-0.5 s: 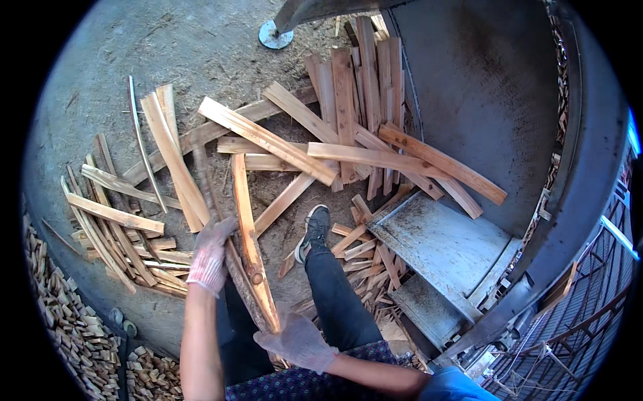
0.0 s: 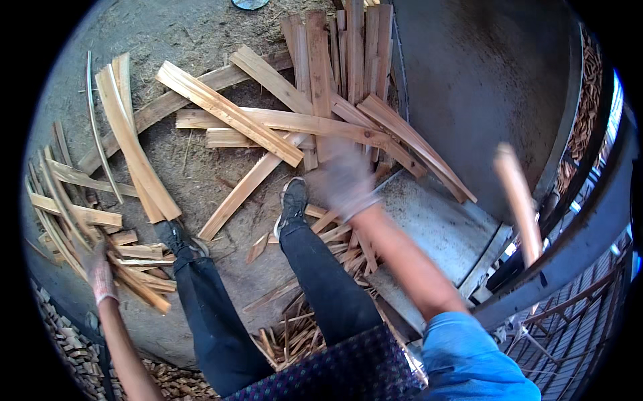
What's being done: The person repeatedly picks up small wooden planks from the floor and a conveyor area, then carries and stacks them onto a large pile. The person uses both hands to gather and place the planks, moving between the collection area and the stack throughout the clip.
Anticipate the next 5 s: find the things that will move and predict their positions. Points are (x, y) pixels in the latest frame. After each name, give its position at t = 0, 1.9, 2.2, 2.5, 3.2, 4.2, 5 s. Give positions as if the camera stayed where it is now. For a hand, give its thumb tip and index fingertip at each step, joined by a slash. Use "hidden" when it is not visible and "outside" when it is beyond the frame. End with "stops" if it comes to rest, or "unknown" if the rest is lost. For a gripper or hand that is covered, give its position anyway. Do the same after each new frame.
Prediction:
dark bark-covered wood strip: (72, 216) (94, 210) stops
long orange plank with a knot: (417, 146) (192, 126) (184, 92) stops
grooved orange-striped plank: hidden (294, 101) (303, 130) (287, 149) (185, 135) stops
curved tan knotted plank: (313, 125) (313, 125) (272, 120) (263, 120) (214, 155) stops
wide pale plank: (273, 82) (273, 82) (273, 82) (273, 82) (273, 82) (170, 63) (180, 153)
wide brown plank: (320, 80) (320, 80) (320, 80) (320, 80) (319, 90) (156, 87) (165, 159)
left hand: (103, 241)/(79, 231) (187, 156)/(156, 148) (148, 162)/(115, 165) (153, 163)/(132, 161) (284, 112)/(266, 104) (200, 124)/(199, 101) (166, 143)/(121, 146)
right hand: (310, 173)/(321, 144) (261, 148)/(288, 114) (294, 141)/(318, 114) (275, 155)/(301, 137) (302, 89)/(338, 70) (220, 116)/(241, 85) (216, 226)/(237, 200)

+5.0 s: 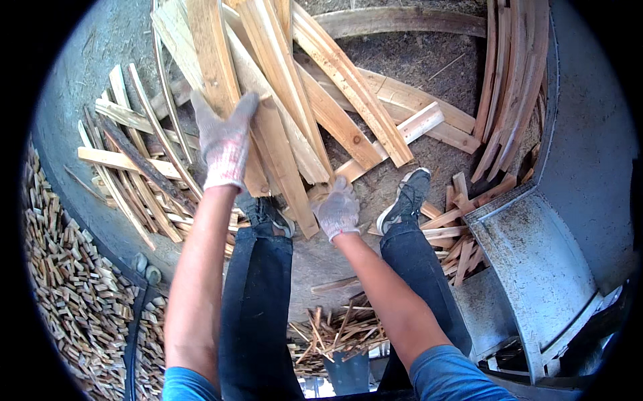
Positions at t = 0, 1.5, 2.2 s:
pinkish pale plank: (387, 144) (412, 136) (258, 100)
left hand: (254, 96)/(192, 96) (249, 127)/(214, 118) (240, 116)/(206, 118)
right hand: (308, 204)/(339, 178) (414, 115)/(440, 115) (418, 130)/(439, 98)

